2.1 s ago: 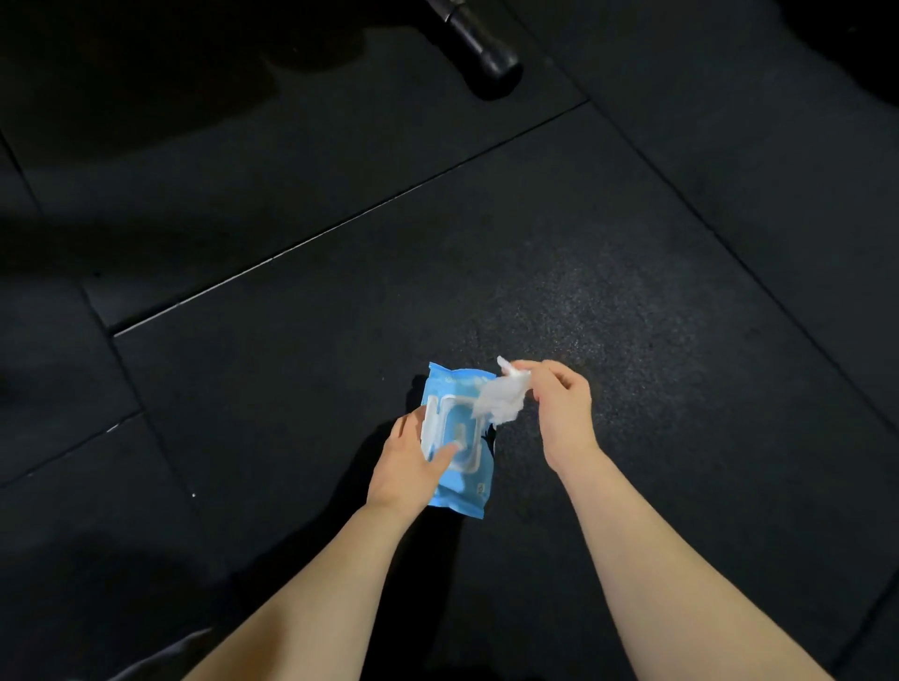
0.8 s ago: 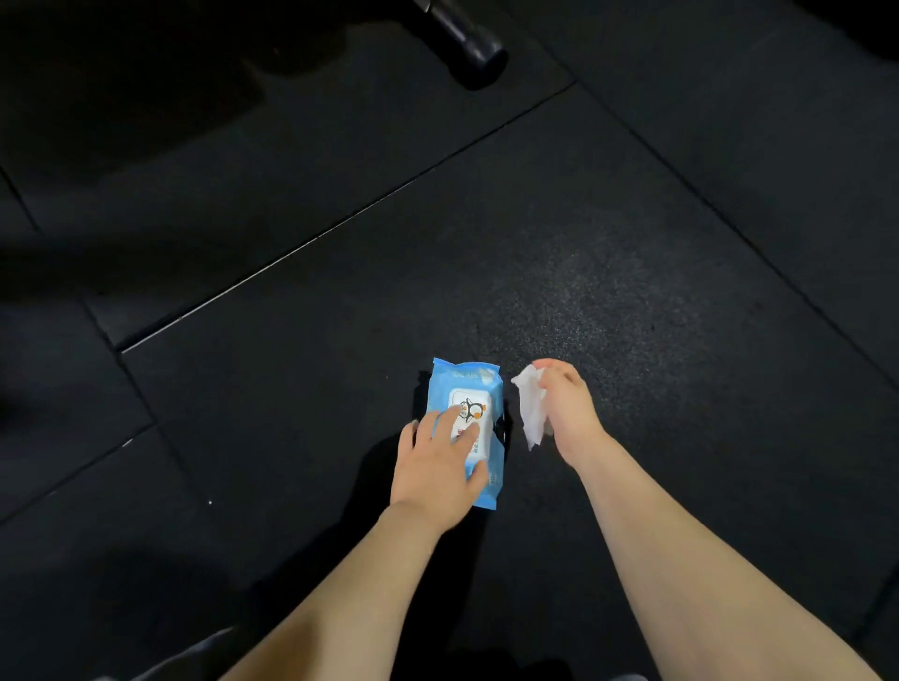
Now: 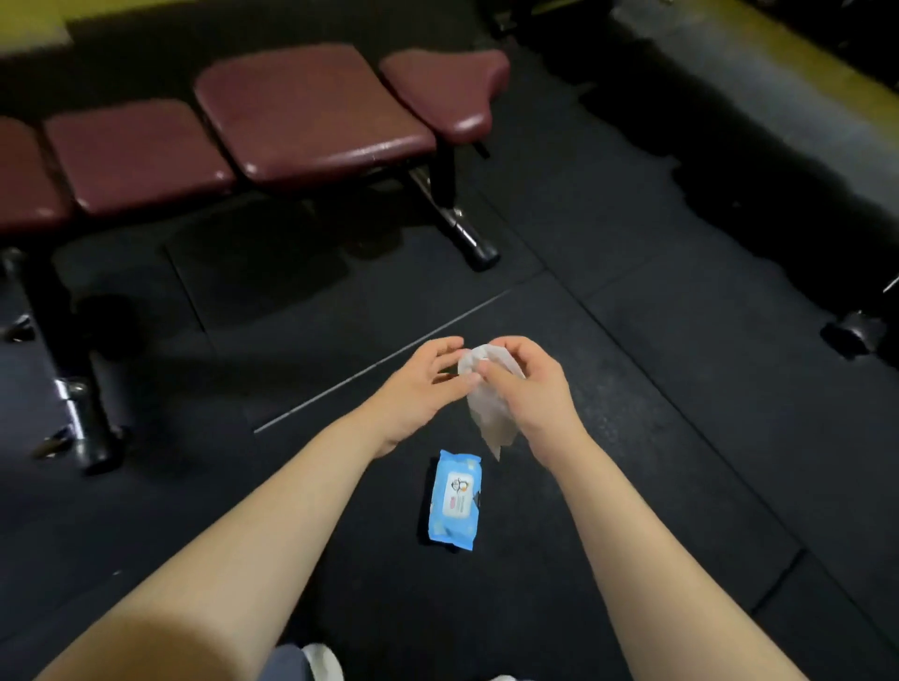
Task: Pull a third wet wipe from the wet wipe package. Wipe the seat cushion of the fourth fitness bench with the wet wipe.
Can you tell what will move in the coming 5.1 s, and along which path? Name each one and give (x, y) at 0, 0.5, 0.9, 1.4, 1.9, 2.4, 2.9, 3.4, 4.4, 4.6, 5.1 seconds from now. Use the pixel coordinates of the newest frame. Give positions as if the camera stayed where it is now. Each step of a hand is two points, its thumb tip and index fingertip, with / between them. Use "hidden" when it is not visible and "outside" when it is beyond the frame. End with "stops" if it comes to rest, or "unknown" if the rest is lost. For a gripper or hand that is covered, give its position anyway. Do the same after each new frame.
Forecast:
white wet wipe: (490, 397) outside hidden hidden outside outside outside outside outside outside outside
left hand: (477, 375)/(471, 346) outside unknown
right hand: (480, 360)/(483, 352) outside unknown

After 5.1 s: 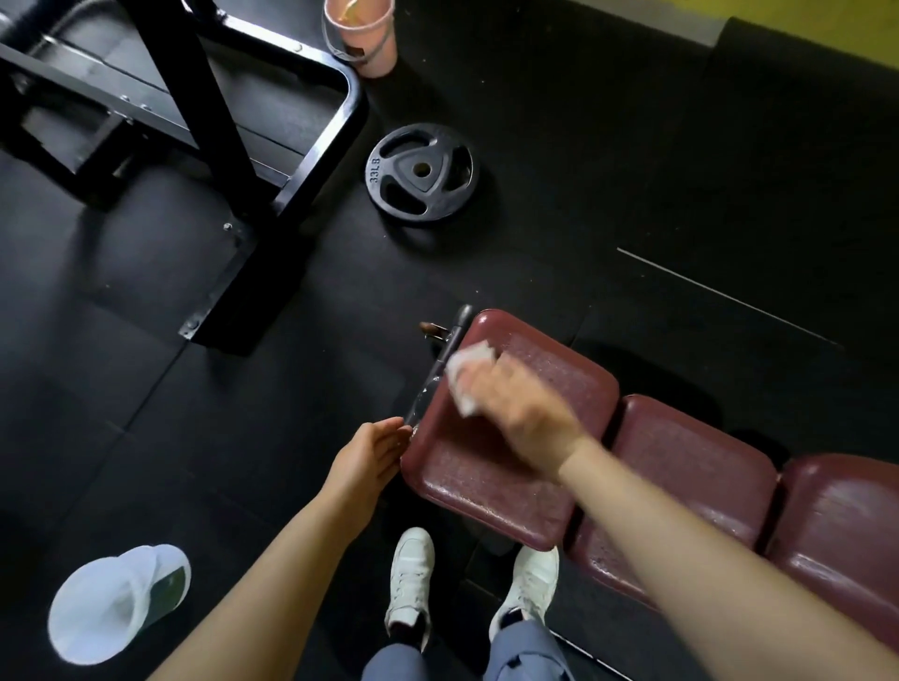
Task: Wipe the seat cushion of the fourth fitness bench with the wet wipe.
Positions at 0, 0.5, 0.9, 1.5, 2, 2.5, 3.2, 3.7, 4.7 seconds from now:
white wet wipe: (466, 375) (460, 461) (462, 490) (493, 445) (536, 361) (525, 484) (537, 478) (517, 481) (558, 523)
left hand: (385, 435)/(408, 422) (416, 422)/(442, 407) (420, 418)/(448, 402) (414, 420)/(439, 404) (435, 425)/(442, 389) (443, 425)/(444, 388) stops
right hand: (493, 382)/(469, 367) (496, 479)/(466, 452) (481, 520)/(459, 480) (522, 467)/(502, 438) (562, 372)/(551, 345) (529, 512)/(523, 500) (536, 518)/(527, 509) (524, 498)/(510, 488) (562, 543)/(543, 534)

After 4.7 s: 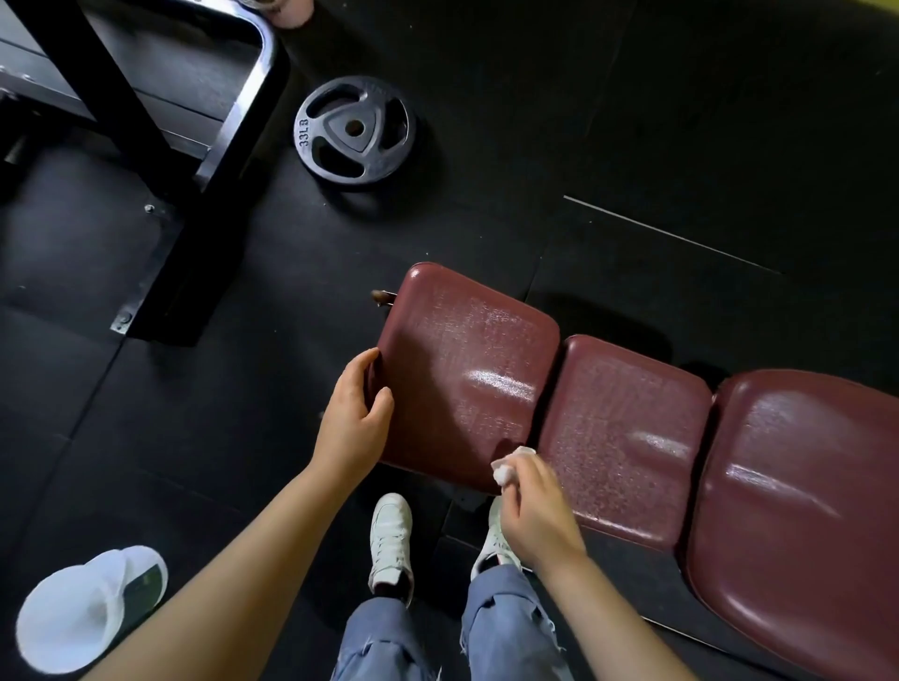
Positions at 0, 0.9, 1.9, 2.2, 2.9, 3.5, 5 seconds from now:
white wet wipe: (508, 466) (518, 474) (509, 481) (372, 412) (397, 380) (401, 358) (445, 317)
left hand: (384, 388)/(383, 349) (375, 388)/(381, 351) (329, 401)/(352, 391) (332, 397)/(350, 392) (327, 394)/(358, 387) (340, 375)/(369, 368) (343, 365)/(374, 359)
right hand: (513, 484)/(494, 478) (515, 491)/(503, 488) (510, 497)/(505, 477) (381, 430)/(371, 414) (412, 396)/(398, 384) (412, 372)/(398, 367) (446, 317)/(448, 315)

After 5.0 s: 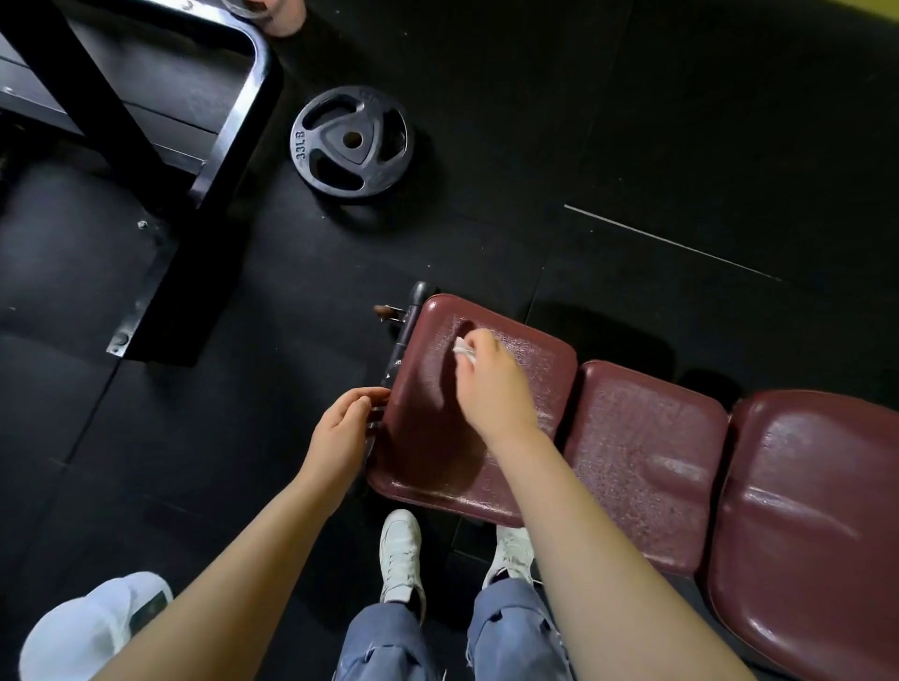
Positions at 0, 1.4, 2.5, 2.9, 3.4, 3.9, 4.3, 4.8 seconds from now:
white wet wipe: (464, 350) (398, 303) (616, 387) (729, 437) (722, 417) (627, 385) (692, 408) (600, 415)
left hand: (361, 402)/(392, 394) (362, 404)/(391, 398) (452, 435)/(477, 393) (553, 473)/(570, 439) (559, 468)/(577, 431) (546, 474)/(568, 440) (547, 475)/(568, 441) (544, 466)/(566, 432)
right hand: (465, 351)/(466, 347) (401, 301)/(402, 298) (634, 401)/(628, 391) (754, 468)/(746, 444) (705, 440)/(709, 415) (640, 391)/(640, 385) (708, 422)/(700, 415) (609, 430)/(594, 422)

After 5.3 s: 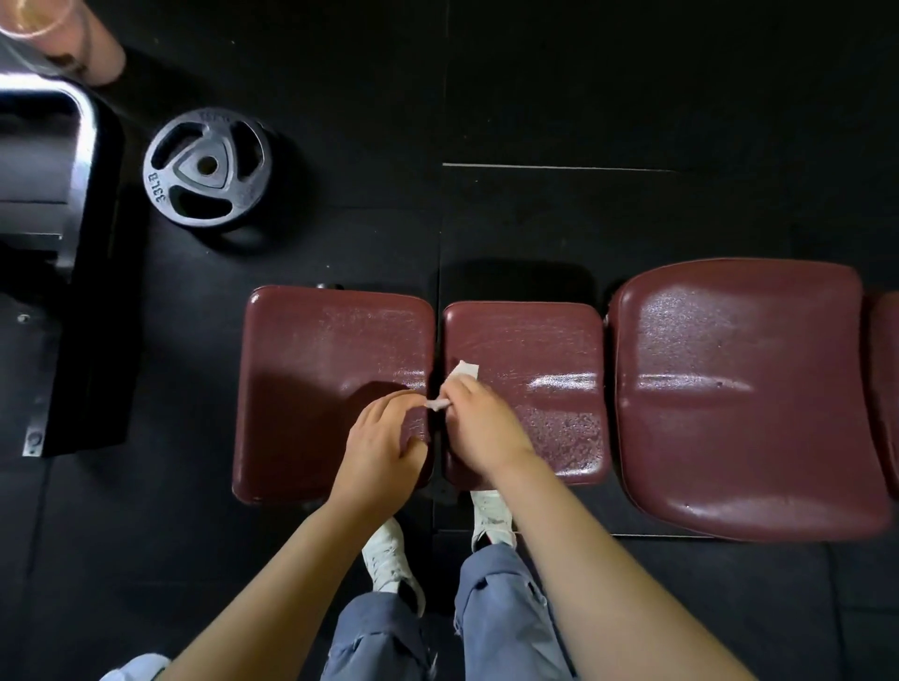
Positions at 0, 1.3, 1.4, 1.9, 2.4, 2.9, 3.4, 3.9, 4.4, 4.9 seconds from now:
white wet wipe: (454, 385) (593, 450) (600, 454) (528, 453) (597, 459) (475, 429) (497, 417) (460, 351) (484, 469) (500, 460)
left hand: (411, 438)/(425, 397) (409, 462)/(429, 421) (409, 467)/(429, 426) (424, 471)/(446, 432) (413, 458)/(434, 416) (409, 447)/(430, 406) (410, 430)/(427, 391) (402, 436)/(416, 394) (413, 436)/(426, 395) (434, 428)/(447, 390)
right hand: (457, 408)/(442, 403) (591, 474)/(587, 463) (601, 477)/(601, 469) (534, 487)/(536, 473) (600, 469)/(597, 463) (481, 453)/(470, 416) (506, 421)/(499, 402) (477, 350)/(466, 343) (495, 468)/(481, 457) (518, 456)/(508, 431)

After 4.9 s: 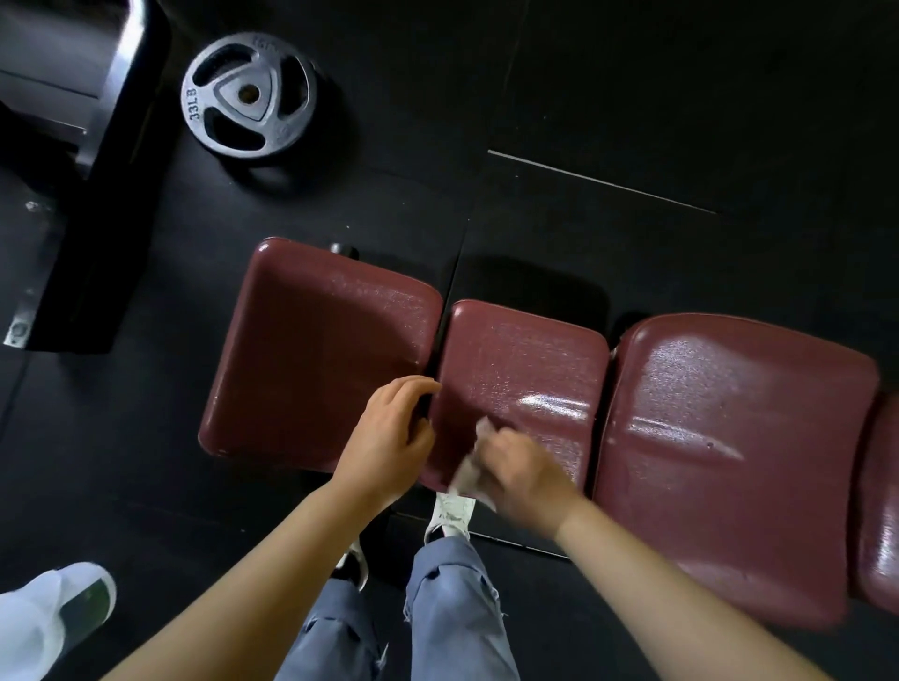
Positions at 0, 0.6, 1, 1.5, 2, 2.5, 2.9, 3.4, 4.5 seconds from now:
white wet wipe: (473, 468) (512, 475) (534, 348) (543, 437) (542, 502) (574, 335) (551, 481) (576, 355) (800, 425)
left hand: (415, 422)/(437, 387) (434, 417)/(457, 384) (445, 419)/(469, 386) (456, 430)/(472, 389) (462, 444)/(484, 399) (462, 446)/(487, 406) (467, 456)/(490, 413) (461, 449)/(487, 412) (604, 456)/(618, 415)
right hand: (492, 469)/(488, 442) (518, 470)/(520, 455) (557, 337)/(550, 332) (560, 449)/(550, 428) (555, 509)/(552, 509) (603, 333)/(599, 327) (570, 498)/(569, 488) (604, 355)/(600, 350) (837, 428)/(837, 424)

